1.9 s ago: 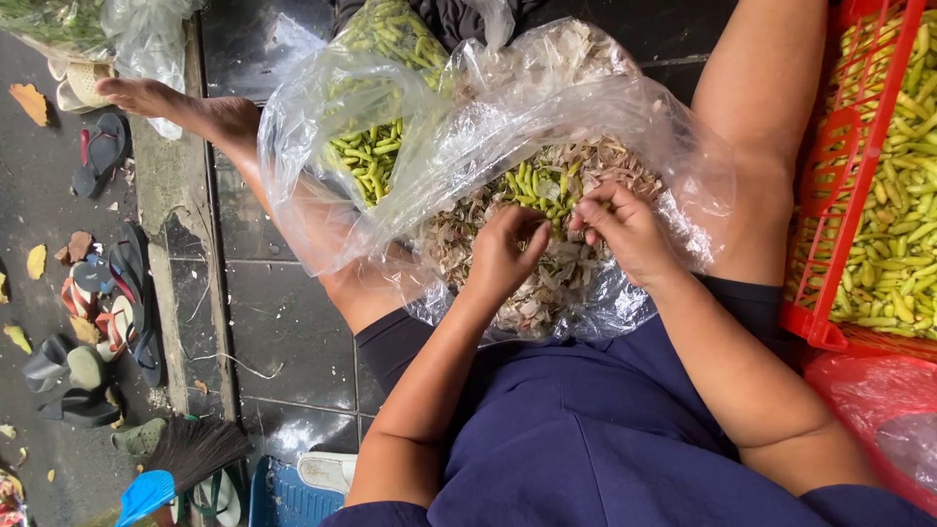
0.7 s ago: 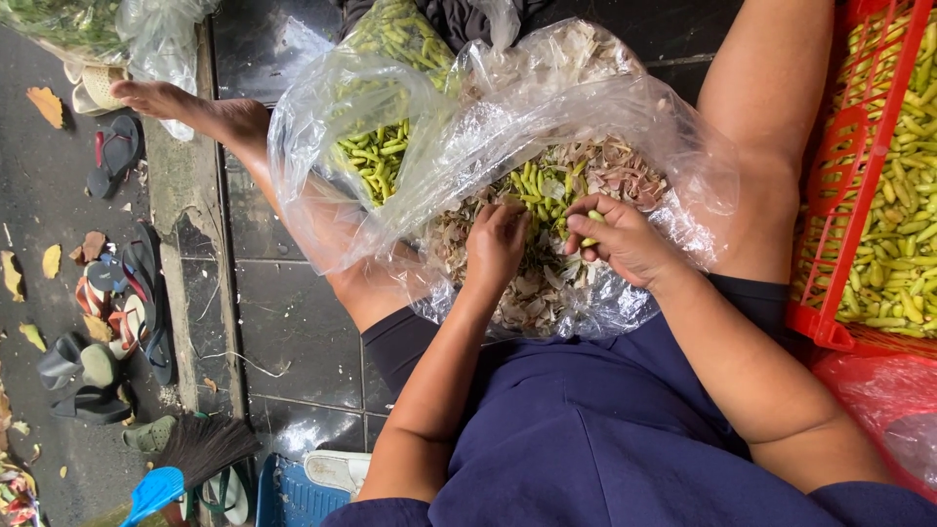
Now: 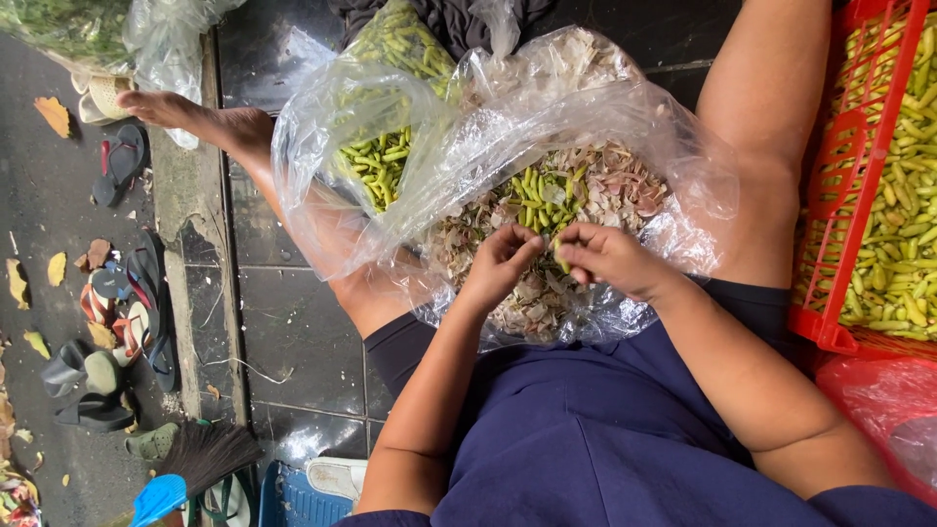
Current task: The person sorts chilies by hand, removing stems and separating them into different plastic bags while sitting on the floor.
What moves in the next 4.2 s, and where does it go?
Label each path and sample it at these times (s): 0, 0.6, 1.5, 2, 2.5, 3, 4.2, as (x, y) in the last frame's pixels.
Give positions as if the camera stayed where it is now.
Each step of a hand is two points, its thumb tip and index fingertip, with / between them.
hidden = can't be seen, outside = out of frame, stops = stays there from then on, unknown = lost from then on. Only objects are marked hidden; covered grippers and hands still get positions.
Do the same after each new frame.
handful of green chilies: (564, 255) (606, 240) (590, 245) (587, 247) (598, 234) (616, 222) (625, 209)
left hand: (541, 242)/(540, 246) (546, 193)/(529, 206) (500, 216)/(490, 210) unknown
right hand: (567, 252)/(554, 253) (585, 213)/(578, 219) (571, 223)/(566, 219) (565, 230)/(561, 223) (581, 216)/(576, 214) (606, 192)/(599, 181) (629, 176)/(615, 178)

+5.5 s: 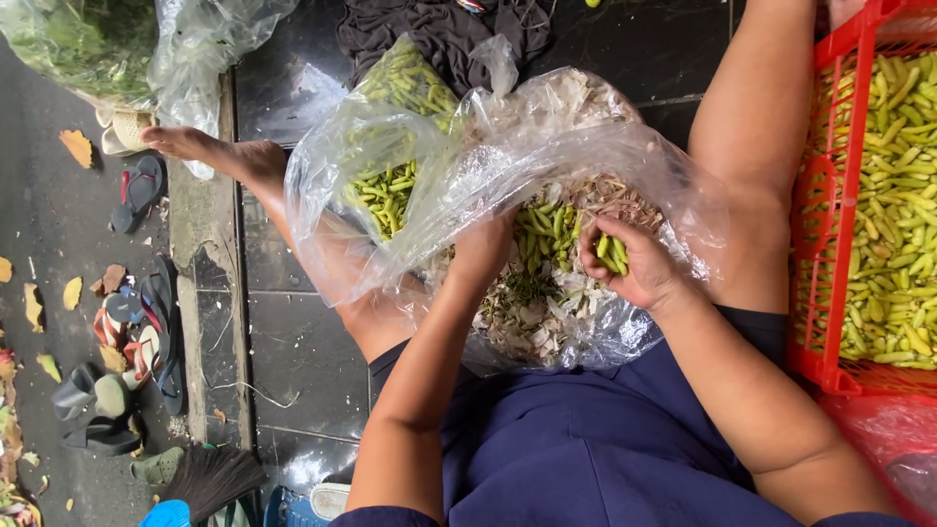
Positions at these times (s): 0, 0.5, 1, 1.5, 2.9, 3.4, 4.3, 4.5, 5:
handful of green chilies: (612, 253) (574, 251) (615, 244) (599, 251) (596, 244) (583, 257) (575, 262) (571, 260) (607, 249)
left hand: (506, 228)/(516, 212) (546, 271)/(547, 268) (542, 240)/(545, 233) (544, 246)/(541, 227) (554, 230)/(549, 203) (539, 242)/(540, 244) (534, 248)/(528, 247) (550, 269)/(546, 269) (542, 226)/(536, 220)
right hand: (602, 221)/(591, 235) (554, 249)/(551, 250) (603, 212)/(593, 224) (582, 232)/(576, 231) (576, 233)/(580, 226) (559, 259)/(560, 243) (556, 244)/(557, 232) (555, 237)/(558, 244) (595, 220)/(593, 230)

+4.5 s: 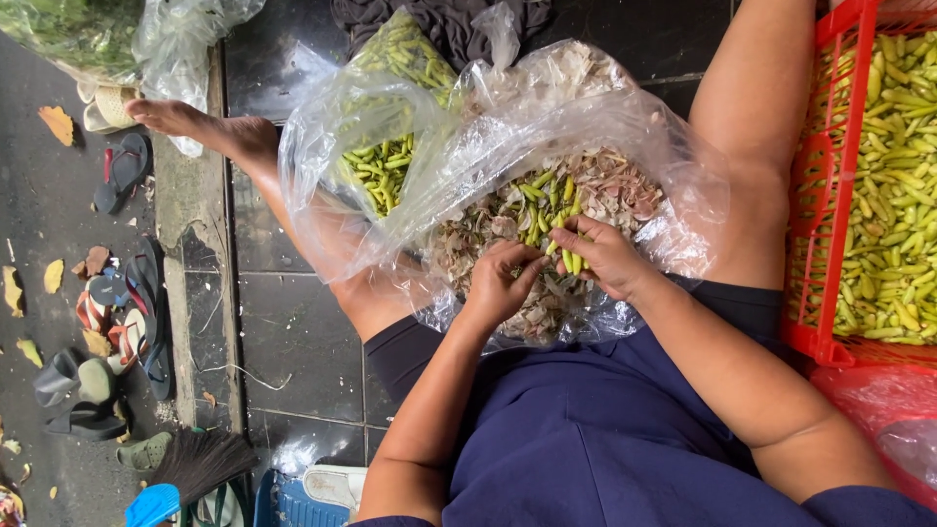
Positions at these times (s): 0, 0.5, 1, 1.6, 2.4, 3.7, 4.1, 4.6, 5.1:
handful of green chilies: (571, 255) (607, 244) (584, 246) (668, 220) hidden hidden hidden hidden hidden
left hand: (550, 263)/(546, 264) (541, 220)/(535, 214) (538, 226)/(536, 224) (531, 215)/(532, 194) (509, 223)/(507, 212) (514, 251)/(509, 250) (497, 197)/(506, 182) (527, 234)/(529, 231) (532, 252)/(533, 246)
right hand: (555, 231)/(558, 238) (596, 214)/(594, 224) (554, 242)/(560, 229) (646, 232)/(644, 215) (566, 199)/(562, 190) (538, 236)/(539, 228) (563, 218)/(556, 209) (530, 222)/(529, 212) (537, 217)/(536, 227)

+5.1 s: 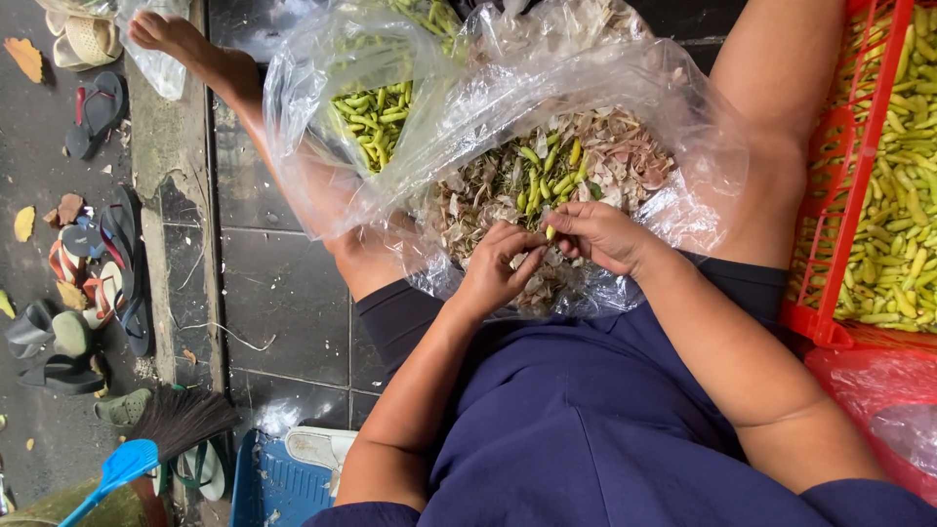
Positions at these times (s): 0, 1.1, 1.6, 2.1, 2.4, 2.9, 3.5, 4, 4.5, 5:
handful of green chilies: (550, 231) (557, 221) (561, 239) (571, 229) (563, 211) (580, 219) (580, 213) (562, 219) (608, 200) (582, 207)
left hand: (546, 250)/(548, 244) (522, 211)/(518, 216) (516, 185)/(521, 170) (525, 182)/(515, 166) (547, 221)/(540, 213) (551, 232)/(549, 231) (522, 190)/(517, 193) (519, 204)/(518, 214) (539, 184)/(526, 181) (548, 217)/(549, 215)
right hand: (553, 212)/(551, 223) (534, 233)/(537, 215) (533, 256)/(539, 233) (545, 238)/(546, 234) (547, 216)/(548, 202) (568, 188)/(560, 203) (558, 203)/(558, 197) (543, 223)/(538, 210) (596, 175)/(597, 169) (564, 189)/(561, 187)

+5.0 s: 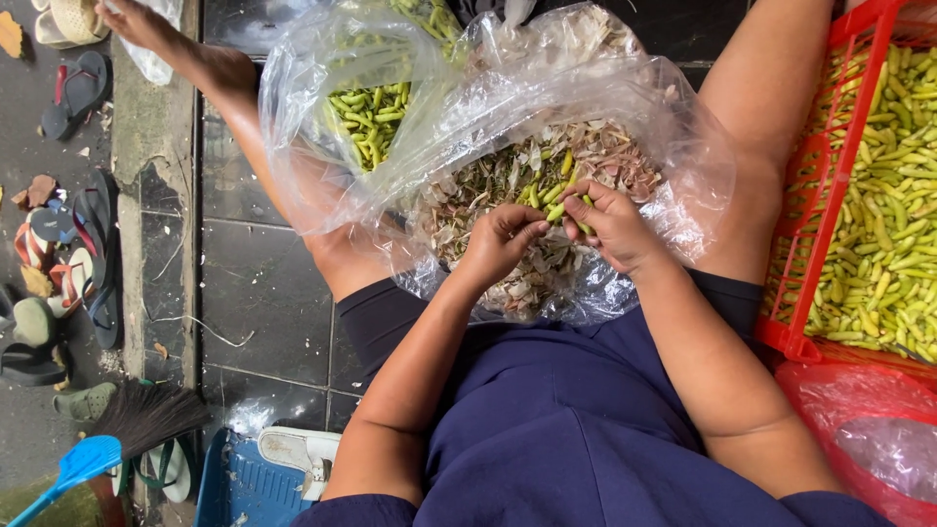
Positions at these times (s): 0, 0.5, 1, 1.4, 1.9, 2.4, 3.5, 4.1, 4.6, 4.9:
handful of green chilies: (581, 217) (608, 208) (582, 201) (573, 202) (606, 211) (578, 209) (604, 198) (596, 205) (906, 200) hidden
left hand: (548, 225)/(549, 223) (541, 167)/(545, 157) (549, 210)/(544, 198) (545, 218)/(545, 223) (535, 199)/(532, 183) (547, 204)/(542, 198) (556, 197)/(548, 190) (567, 219)/(567, 218) (577, 178)/(567, 179) (575, 182)/(565, 177)
right hand: (565, 198)/(562, 197) (601, 183)/(594, 178) (557, 200)/(557, 191) (565, 194)/(561, 195) (600, 183)/(595, 184) (554, 203)/(554, 192) (589, 183)/(595, 176) (581, 193)/(583, 194) (878, 170)/(890, 166) (837, 164)/(864, 157)

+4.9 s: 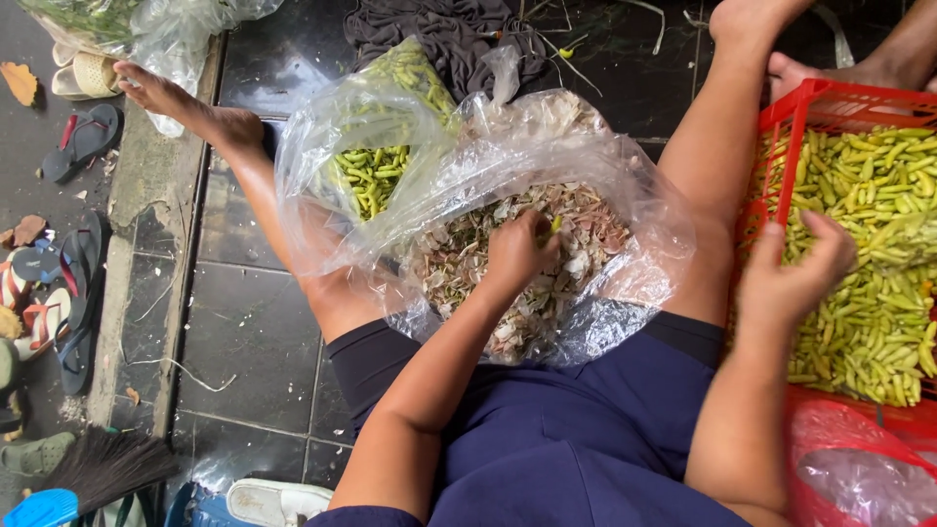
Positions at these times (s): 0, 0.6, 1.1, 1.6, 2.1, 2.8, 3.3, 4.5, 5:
handful of green chilies: hidden (537, 233) (548, 235) (555, 225) (563, 213) (593, 224) (571, 225) (576, 214) (598, 216)
left hand: (557, 235)/(547, 230) (532, 242)/(531, 239) (536, 246)/(538, 249) (535, 234)/(526, 228) (551, 228)/(550, 227) (545, 239)/(541, 227) (541, 209)/(536, 216) (544, 228)/(541, 222) (525, 233)/(532, 219)
right hand: (777, 223)/(799, 217) (533, 233)/(537, 226) (564, 217)/(557, 223) (581, 200)/(578, 199) (565, 208)/(562, 202) (598, 200)/(591, 196) (542, 228)/(547, 213) (553, 209)/(551, 202) (597, 192)/(590, 193)

